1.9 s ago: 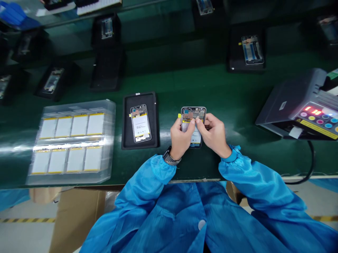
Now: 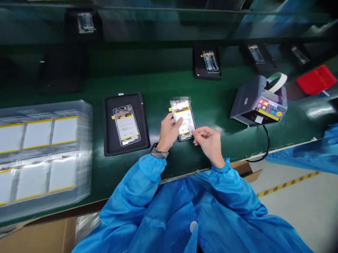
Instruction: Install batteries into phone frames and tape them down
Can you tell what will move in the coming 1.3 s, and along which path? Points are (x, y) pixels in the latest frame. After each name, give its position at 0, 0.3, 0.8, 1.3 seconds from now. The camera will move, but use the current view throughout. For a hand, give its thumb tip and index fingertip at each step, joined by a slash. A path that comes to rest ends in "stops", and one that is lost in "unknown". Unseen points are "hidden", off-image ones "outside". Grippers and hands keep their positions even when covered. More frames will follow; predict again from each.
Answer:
phone frame with white battery: (183, 119) (182, 119) (185, 119) (177, 117)
left hand: (186, 118)/(181, 113) (186, 117)/(180, 112) (187, 118)/(182, 113) (178, 116)/(175, 109)
right hand: (190, 130)/(194, 134) (190, 130)/(193, 134) (189, 132)/(197, 128) (179, 133)/(185, 126)

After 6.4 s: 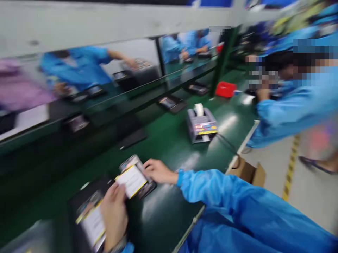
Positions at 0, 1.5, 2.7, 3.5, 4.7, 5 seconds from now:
open phone frame: (138, 176) (148, 178) (148, 188) (149, 181) (148, 177) (147, 177)
white battery with yellow edges: hidden (143, 184) (142, 194) (144, 183) (141, 185) (140, 186)
small piece of white tape: (205, 138) (205, 138) (205, 138) (205, 138) (163, 177) (151, 191)
right hand: (140, 176)/(142, 171) (139, 174)/(143, 173) (140, 182)/(151, 182) (162, 158)/(168, 160) (166, 178)/(170, 178) (149, 192)/(157, 190)

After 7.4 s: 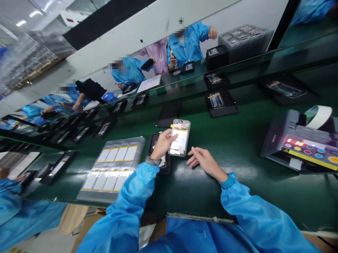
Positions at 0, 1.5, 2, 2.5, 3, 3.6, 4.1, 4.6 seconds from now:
open phone frame: (180, 138) (148, 119) stops
open phone frame: (215, 100) (207, 102) (202, 112) (196, 125) (188, 144) (186, 145) (184, 146) (192, 150)
white battery with yellow edges: hidden hidden hidden hidden (153, 148) (183, 146) (186, 148) (193, 154)
left hand: (179, 133)/(177, 132) (120, 173)/(115, 166) (104, 180)/(102, 179) (99, 172)/(88, 180) (147, 150)/(144, 146) (181, 144)/(179, 141) (184, 147)/(178, 140) (193, 151)/(191, 150)
right hand: (190, 148)/(189, 155) (205, 110)/(216, 100) unknown

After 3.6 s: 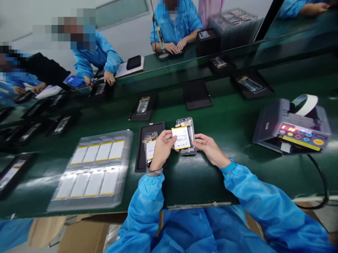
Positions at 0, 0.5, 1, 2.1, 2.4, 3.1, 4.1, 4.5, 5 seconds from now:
open phone frame: (186, 136) (184, 136) (192, 140) (188, 144) (187, 144) (187, 145) (187, 143) (188, 145) (190, 143)
white battery with yellow edges: (181, 138) (183, 139) (192, 145) (191, 148) (191, 149) (191, 149) (190, 149) (191, 149) (195, 146)
left hand: (179, 136)/(175, 133) (181, 138)/(174, 132) (193, 143)/(188, 141) (192, 139)/(187, 146) (191, 139)/(186, 146) (191, 140)/(187, 146) (191, 140)/(188, 143) (192, 140)/(188, 144) (194, 143)/(193, 143)
right hand: (191, 143)/(192, 139) (190, 146)/(190, 141) (194, 138)/(197, 138) (193, 139)/(201, 147) (193, 139)/(201, 146) (192, 140)/(201, 147) (193, 140)/(201, 148) (193, 140)/(201, 148) (197, 136)/(204, 143)

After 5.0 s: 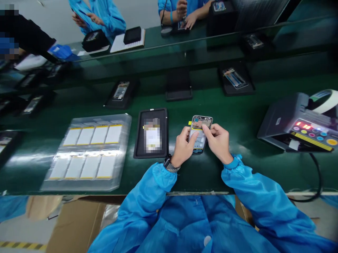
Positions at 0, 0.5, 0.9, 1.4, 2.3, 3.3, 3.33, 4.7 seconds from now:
small piece of white tape: (294, 145) (294, 145) (294, 145) (289, 144) (199, 144) (198, 144) (198, 144) hidden
left hand: (199, 134)/(196, 134) (197, 132)/(193, 132) (198, 133)/(194, 129) (199, 134)/(195, 130) (198, 133)/(193, 131) (198, 133)/(192, 131) (198, 133)/(192, 131) (198, 133)/(189, 128)
right hand: (203, 127)/(208, 135) (212, 124)/(215, 130) (306, 149)/(305, 155) (294, 146)/(295, 150) (202, 145)/(205, 148) (200, 145)/(204, 148) (200, 145)/(204, 148) (195, 143)/(199, 139)

